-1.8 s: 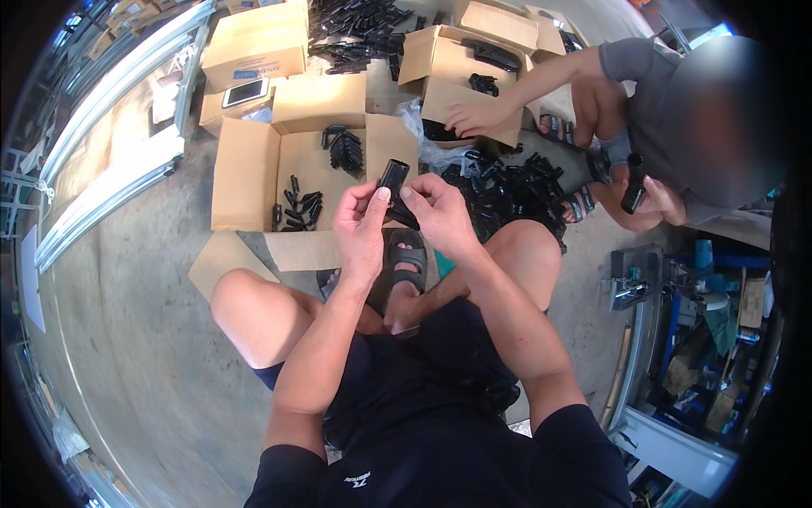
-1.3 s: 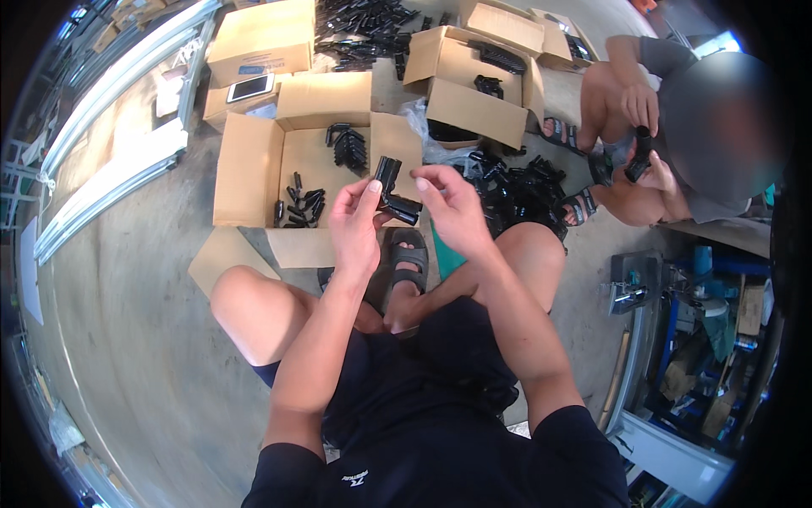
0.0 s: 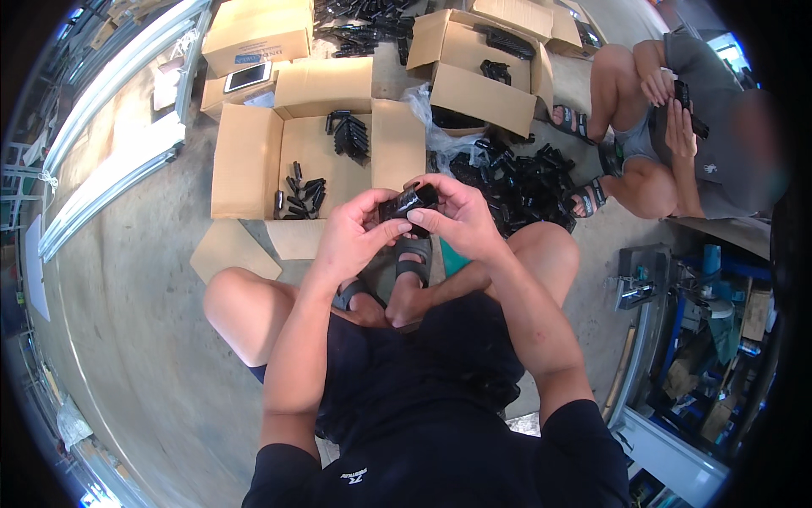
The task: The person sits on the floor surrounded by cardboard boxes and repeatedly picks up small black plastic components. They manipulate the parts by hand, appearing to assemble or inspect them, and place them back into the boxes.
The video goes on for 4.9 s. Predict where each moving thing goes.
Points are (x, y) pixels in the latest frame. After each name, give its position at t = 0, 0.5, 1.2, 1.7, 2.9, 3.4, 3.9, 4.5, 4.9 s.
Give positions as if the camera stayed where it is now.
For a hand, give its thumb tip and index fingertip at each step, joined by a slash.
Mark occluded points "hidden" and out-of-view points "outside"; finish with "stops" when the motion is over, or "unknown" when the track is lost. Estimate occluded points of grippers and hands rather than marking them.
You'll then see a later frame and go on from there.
black T-shaped pipe connector: (407, 203) (296, 167) (339, 155) (350, 150) (363, 149) (372, 153) (391, 151) (410, 152) (407, 154)
left hand: (407, 227)/(405, 201) (301, 173)/(291, 160) (345, 165)/(331, 148) (352, 162)/(341, 144) (365, 169)/(353, 143) (375, 166)/(362, 146) (385, 156)/(384, 132) (390, 162)/(387, 135) (392, 164)/(386, 140)
right hand: (415, 214)/(409, 185) (445, 115)/(443, 117) (453, 125)/(458, 127) (449, 123)/(451, 123) (376, 155)/(371, 145) (390, 155)/(389, 122) (409, 144)/(402, 127) (430, 160)/(429, 118) (425, 160)/(426, 121)

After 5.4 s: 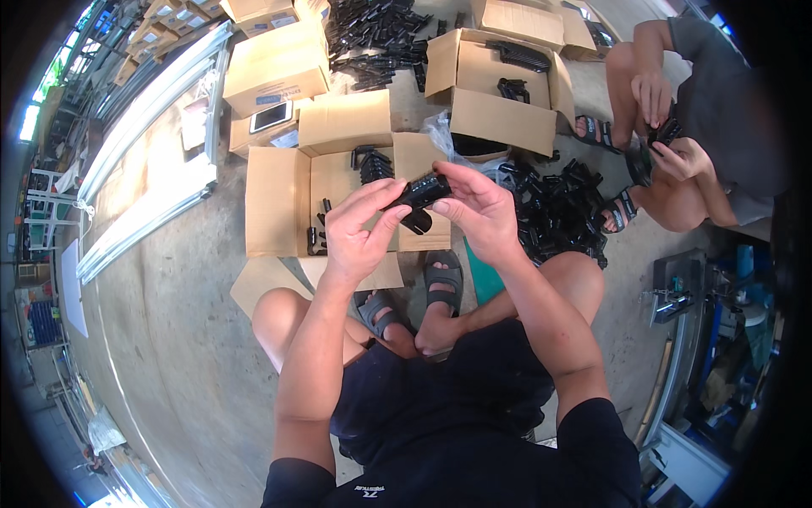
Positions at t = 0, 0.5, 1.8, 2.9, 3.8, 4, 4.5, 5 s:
black T-shaped pipe connector: (420, 198) (424, 203) (389, 195) (366, 234) (396, 227) (398, 228) (406, 229) (406, 230)
left hand: (403, 209)/(400, 185) (417, 218)/(409, 197) (382, 194)/(378, 187) (348, 232)/(349, 218) (388, 232)/(380, 222) (390, 233)/(383, 223) (398, 236)/(391, 225) (398, 237)/(392, 227)
right hand: (438, 204)/(438, 165) (428, 208)/(431, 174) (491, 203)/(493, 205) (433, 210)/(428, 200) (407, 226)/(405, 222) (409, 228)/(407, 226) (415, 231)/(411, 230) (415, 235)/(413, 233)

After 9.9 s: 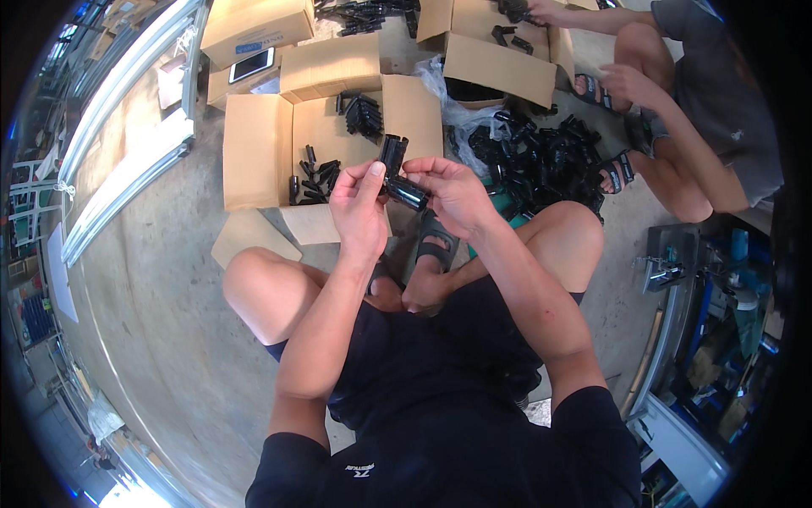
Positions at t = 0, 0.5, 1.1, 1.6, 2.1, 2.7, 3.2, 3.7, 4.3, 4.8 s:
left hand: (373, 169)/(375, 168) (367, 164)/(368, 163) (388, 170)/(384, 168) (385, 168)/(379, 164) (388, 172)/(380, 168) (397, 172)/(389, 166) stops
right hand: (412, 171)/(408, 166) (432, 144)/(420, 152) (417, 151)/(418, 149) (413, 164)/(412, 159) (409, 171)/(408, 172) (414, 174)/(412, 174) (417, 172)/(413, 173) (416, 172)/(414, 177) (416, 174)/(417, 179) (420, 174)/(422, 177)

